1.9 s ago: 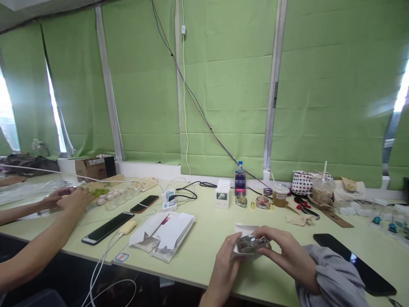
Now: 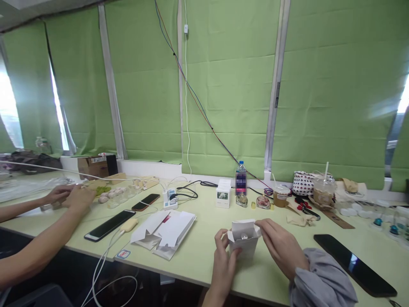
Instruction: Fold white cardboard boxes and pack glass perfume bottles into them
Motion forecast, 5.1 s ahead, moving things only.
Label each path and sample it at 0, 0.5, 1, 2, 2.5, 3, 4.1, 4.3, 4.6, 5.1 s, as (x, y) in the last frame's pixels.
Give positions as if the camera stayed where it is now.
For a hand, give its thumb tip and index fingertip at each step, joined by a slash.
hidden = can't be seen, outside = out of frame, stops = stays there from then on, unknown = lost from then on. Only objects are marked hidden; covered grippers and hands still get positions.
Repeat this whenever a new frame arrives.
white cardboard perfume box: (244, 240) (244, 241) (242, 241) (248, 250) stops
left hand: (237, 247)/(228, 231) (236, 247)/(241, 238) (235, 245)/(231, 226) (245, 251)/(243, 234) (244, 250)/(234, 238) (238, 231)/(234, 237) (234, 237)/(226, 233) (238, 237)/(233, 235) (239, 237)/(235, 235) (239, 236)/(238, 237)
right hand: (263, 230)/(253, 227) (260, 226)/(255, 224) (254, 228)/(249, 231) (251, 237)/(246, 234) (251, 236)/(248, 232) (262, 238)/(251, 231) (255, 226)/(250, 230) (256, 226)/(253, 229) (253, 234)/(252, 233) (257, 230)/(250, 231)

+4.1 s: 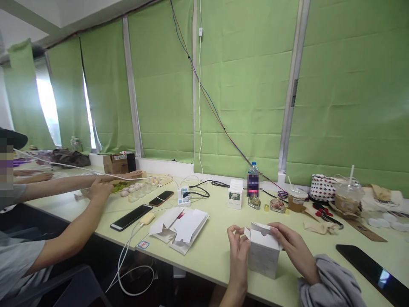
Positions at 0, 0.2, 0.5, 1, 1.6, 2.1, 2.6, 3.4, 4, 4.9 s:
left hand: (249, 237)/(240, 232) (253, 237)/(247, 234) (255, 237)/(249, 234) (254, 236)/(253, 237) (255, 234)/(252, 231) stops
right hand: (270, 227)/(265, 231) (272, 227)/(268, 231) (269, 236)/(267, 234) (273, 231)/(265, 232) (275, 240)/(265, 231) (269, 237)/(260, 231) (264, 242)/(252, 231) (267, 238)/(252, 232) (263, 236)/(250, 230) (257, 235)/(249, 237)

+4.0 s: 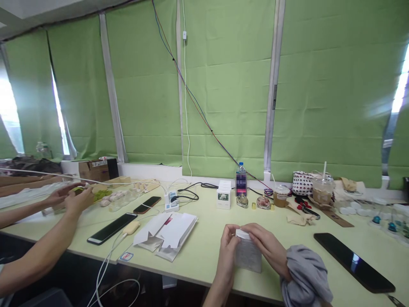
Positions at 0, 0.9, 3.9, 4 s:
left hand: (239, 238)/(239, 232) (240, 243)/(239, 231) (262, 258)/(241, 232) (262, 258)/(241, 232)

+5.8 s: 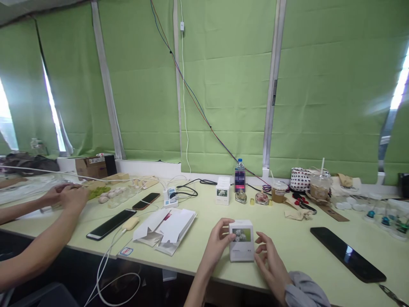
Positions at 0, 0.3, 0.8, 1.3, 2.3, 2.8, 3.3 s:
white cardboard perfume box: (242, 241) (242, 244) (241, 245) (224, 207) (222, 197) stops
left hand: (235, 235)/(234, 224) (234, 238)/(236, 229) (234, 251)/(236, 226) (219, 211)/(222, 196) (219, 201)/(216, 198) (221, 203)/(218, 200) (202, 216)/(201, 208)
right hand: (258, 251)/(257, 234) (254, 253)/(255, 230) (255, 251)/(254, 229) (255, 264)/(248, 239) (252, 265)/(242, 258) stops

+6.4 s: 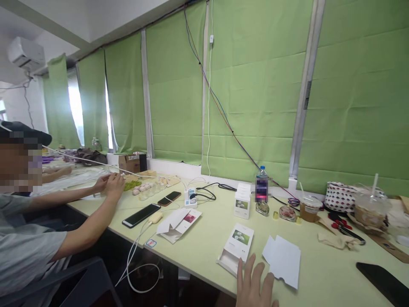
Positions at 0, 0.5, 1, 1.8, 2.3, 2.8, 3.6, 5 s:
flat white carton with green flower picture: (236, 247) (236, 247) (236, 247) (240, 240) (239, 240) (250, 236) (271, 247) (271, 256)
left hand: (277, 293)/(272, 280) (275, 295)/(267, 281) (235, 255)/(238, 245) (240, 250)/(229, 230) (240, 258)/(226, 229) (250, 256)/(229, 226) (251, 262)/(261, 248) (261, 269)/(258, 258)

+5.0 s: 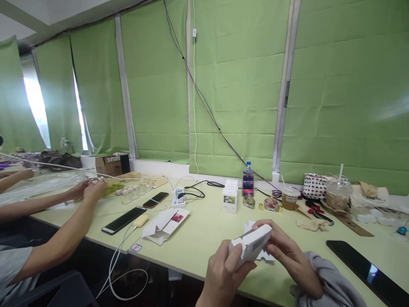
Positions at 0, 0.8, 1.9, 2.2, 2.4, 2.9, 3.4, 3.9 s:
flat white carton with green flower picture: (251, 244) (255, 253) (243, 251) (242, 251) (243, 252) (242, 252) (244, 256) (248, 251)
left hand: (245, 258)/(241, 248) (251, 258)/(257, 260) (243, 262)/(249, 262) (253, 260)/(257, 265) (254, 262)/(264, 267) (253, 262)/(263, 266) (247, 262)/(255, 267) (246, 264)/(247, 255)
right hand: (268, 243)/(256, 244) (263, 235)/(260, 238) (262, 241)/(268, 242) (260, 240)/(266, 241) (260, 240)/(264, 238) (259, 241)/(258, 234) (257, 244)/(252, 248) (259, 239)/(256, 245)

